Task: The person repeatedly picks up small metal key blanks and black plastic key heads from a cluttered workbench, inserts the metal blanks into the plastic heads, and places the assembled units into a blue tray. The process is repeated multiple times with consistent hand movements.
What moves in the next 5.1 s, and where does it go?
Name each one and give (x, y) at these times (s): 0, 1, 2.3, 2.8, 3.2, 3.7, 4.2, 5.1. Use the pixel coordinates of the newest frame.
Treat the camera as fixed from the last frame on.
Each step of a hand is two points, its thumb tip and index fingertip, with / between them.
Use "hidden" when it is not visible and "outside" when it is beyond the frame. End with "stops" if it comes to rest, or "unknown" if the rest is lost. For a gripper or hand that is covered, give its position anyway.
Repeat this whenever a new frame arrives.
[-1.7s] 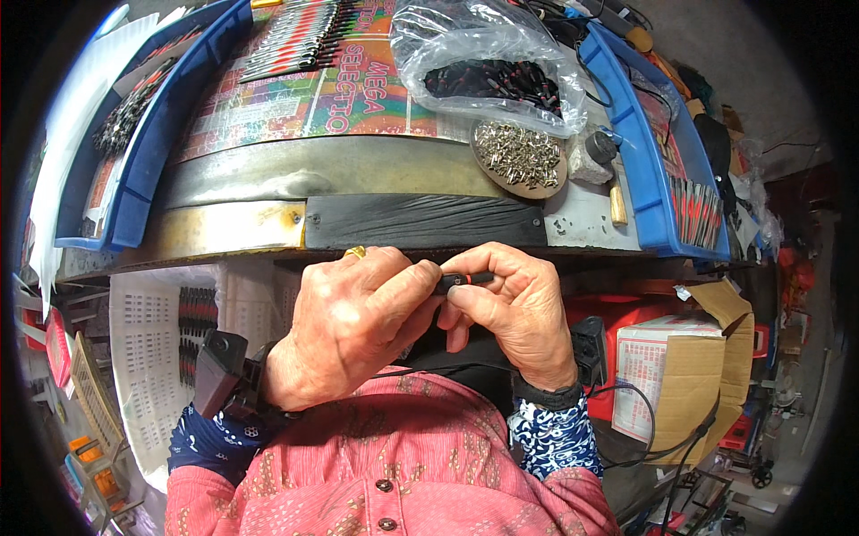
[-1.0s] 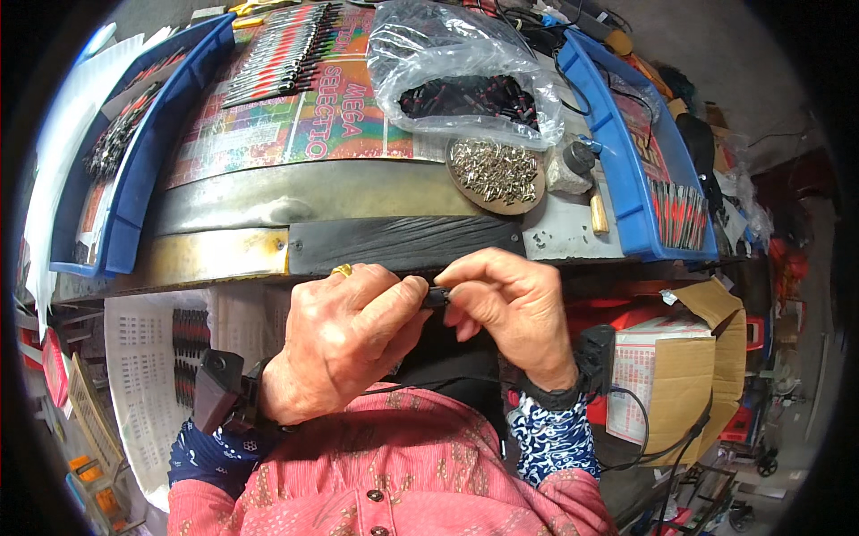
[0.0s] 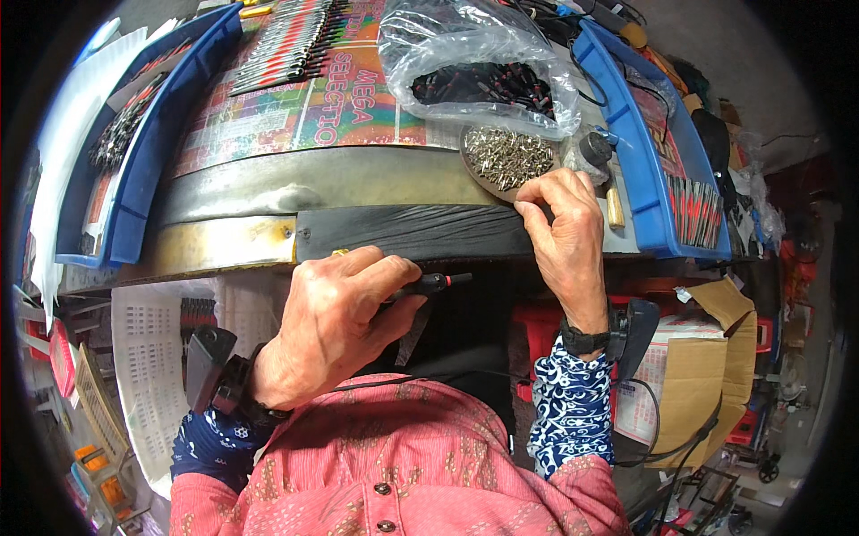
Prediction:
red and black metal tool with black plastic cap: (421, 285) (419, 309) stops
left hand: (411, 305)/(405, 283) (418, 328)/(409, 302) (417, 325)/(411, 309) (412, 329)/(416, 301) (417, 326)/(418, 303) stops
right hand: (527, 203)/(528, 198) (449, 305)/(459, 296) (439, 291)/(439, 295) (449, 304)/(449, 297) (435, 303)/(444, 298) (437, 295)/(436, 294) (434, 293)/(437, 294) (429, 303)/(433, 295)

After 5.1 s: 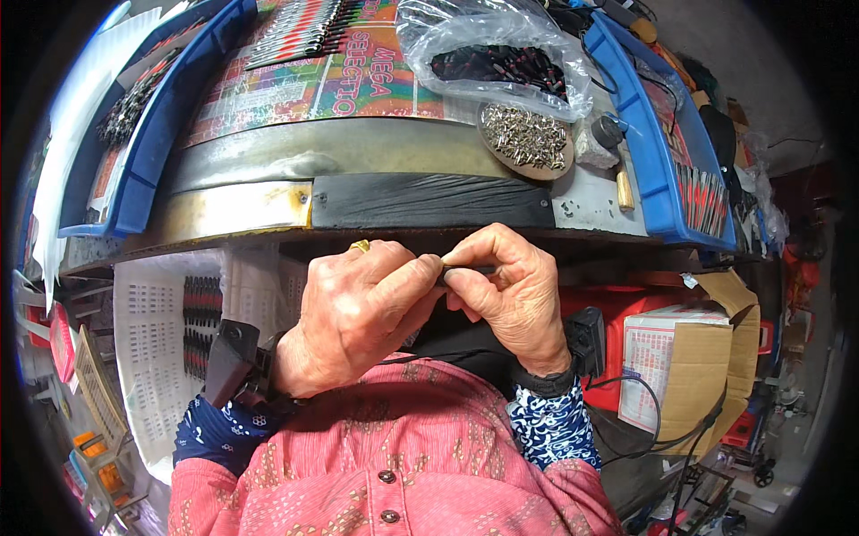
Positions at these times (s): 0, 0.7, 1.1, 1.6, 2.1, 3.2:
red and black metal tool with black plastic cap: (442, 277) (442, 264) (371, 151) (293, 69) (307, 66) (290, 69)
left hand: (433, 293)/(434, 268) (425, 286)/(434, 257) (368, 171)/(369, 134) (280, 82)/(290, 65) (300, 69)/(306, 58) (175, 51)/(173, 51)
right hand: (446, 270)/(450, 263) (450, 248)/(450, 259) (501, 171)/(497, 154) (478, 157)/(473, 156) (480, 168)/(478, 162) (534, 17)/(516, 37)

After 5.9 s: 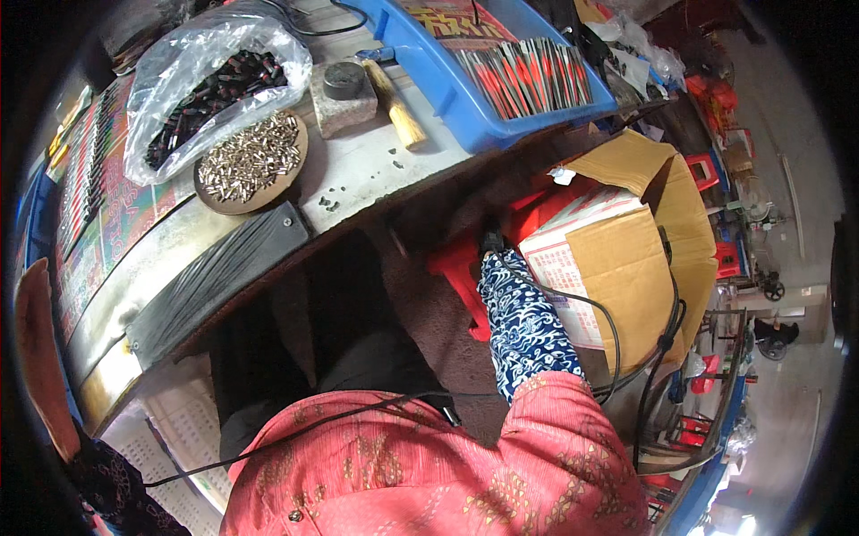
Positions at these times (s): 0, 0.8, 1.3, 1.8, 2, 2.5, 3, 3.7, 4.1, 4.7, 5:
red plastic stool: (472, 261) (472, 261) (492, 257) (501, 285) (503, 286) (505, 314) stops
open cardboard box: (620, 261) (620, 261) (622, 270) (624, 322) (626, 328) (651, 337) stops
right hand: (472, 221)/(486, 216) (448, 282)/(460, 277) (512, 329)/(523, 328) (514, 359)/(524, 358) (506, 362)/(516, 362) (413, 306)/(424, 302) (321, 339)/(313, 308) (480, 45)/(493, 38) (457, 39)/(474, 38) (437, 178)/(451, 188) (476, 251)/(478, 255)

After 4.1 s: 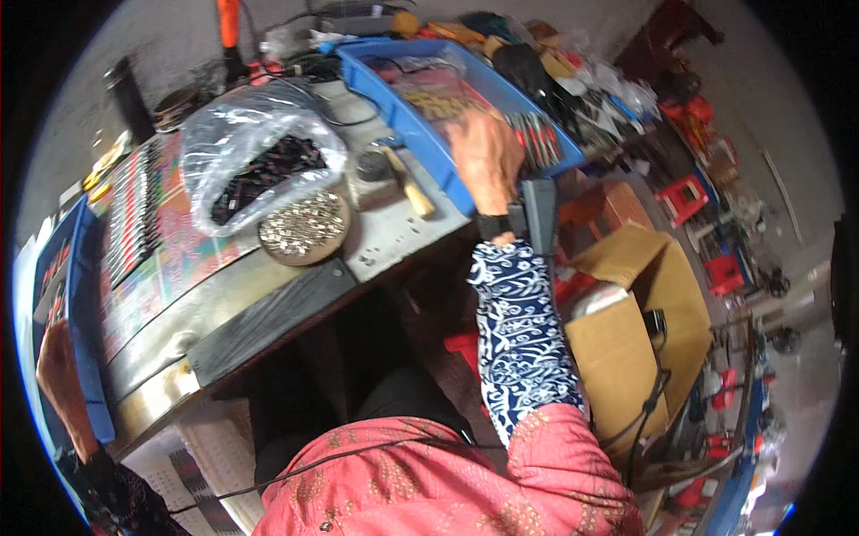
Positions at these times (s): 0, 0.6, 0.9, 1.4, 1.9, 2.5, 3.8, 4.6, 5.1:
left hand: (62, 334)/(60, 321) (72, 349)/(71, 331) (78, 347)/(77, 327) (100, 336)/(102, 321) (115, 331)/(116, 316) (119, 348)/(118, 335) (94, 343)/(93, 327) (85, 340)/(84, 323) (100, 347)/(100, 332)
right hand: (450, 126)/(462, 123) (444, 239)/(455, 247) (481, 301)/(483, 304) (475, 308)/(482, 314) (479, 301)/(479, 300) (402, 282)/(404, 262) (446, 131)/(457, 123) (396, 123)/(407, 121) (463, 142)/(467, 131)

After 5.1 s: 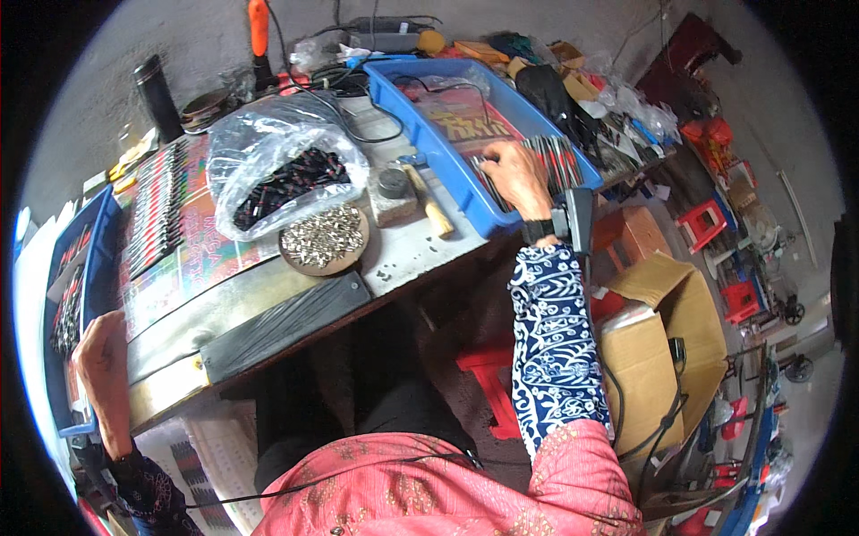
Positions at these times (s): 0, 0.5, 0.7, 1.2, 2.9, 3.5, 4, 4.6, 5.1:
red and black metal strip: hidden hidden hidden hidden hidden (209, 380) (246, 395) (251, 386) (251, 383)
red and black metal strip: hidden hidden hidden hidden (289, 318) (276, 364) (267, 395) stops
left hand: (114, 333)/(115, 318) (84, 312)/(81, 307) (71, 314)/(71, 310) (74, 280)/(77, 283) (84, 307)/(81, 307) (208, 373)/(210, 363) (246, 390)/(248, 378) (253, 384)/(254, 380) (256, 385)/(256, 383)
right hand: (484, 163)/(489, 152) (494, 161)/(488, 149) (508, 166)/(513, 159) (490, 122)/(497, 124) (279, 317)/(281, 316) (267, 378)/(252, 343) (263, 404)/(236, 345) stops

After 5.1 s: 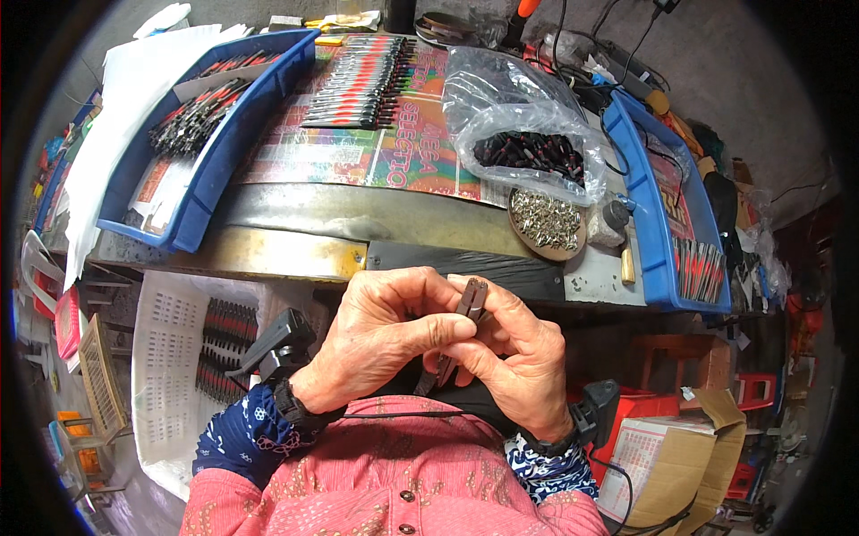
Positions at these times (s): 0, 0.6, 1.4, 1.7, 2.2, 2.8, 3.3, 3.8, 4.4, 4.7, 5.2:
red and black metal strip: (458, 316) (486, 223) (457, 271) (459, 268) (458, 269) (460, 273) (459, 275) (442, 335) (445, 275) (435, 263) (413, 257)
red and black metal strip: (460, 334) (495, 228) (464, 276) (463, 277) (464, 276) (465, 283) (464, 283) (449, 341) (447, 281) (437, 269) (416, 262)
left hand: (468, 322)/(460, 319) (510, 199)/(508, 197) (476, 239)/(471, 241) (476, 239)/(471, 244) (477, 239)/(474, 246) (473, 243)/(473, 248) (470, 244)/(471, 248) (476, 304)/(470, 313) (463, 288)/(461, 261) (443, 278)/(447, 255) (424, 272)/(425, 248)
right hand: (445, 342)/(457, 270) (479, 228)/(475, 170) (453, 260)/(447, 227) (454, 262)/(448, 232) (455, 261)/(449, 231) (456, 265)/(449, 238) (455, 265)/(447, 239) (482, 279)/(470, 268) (478, 261)/(476, 254) (526, 172)/(523, 160) (501, 167)/(502, 155)

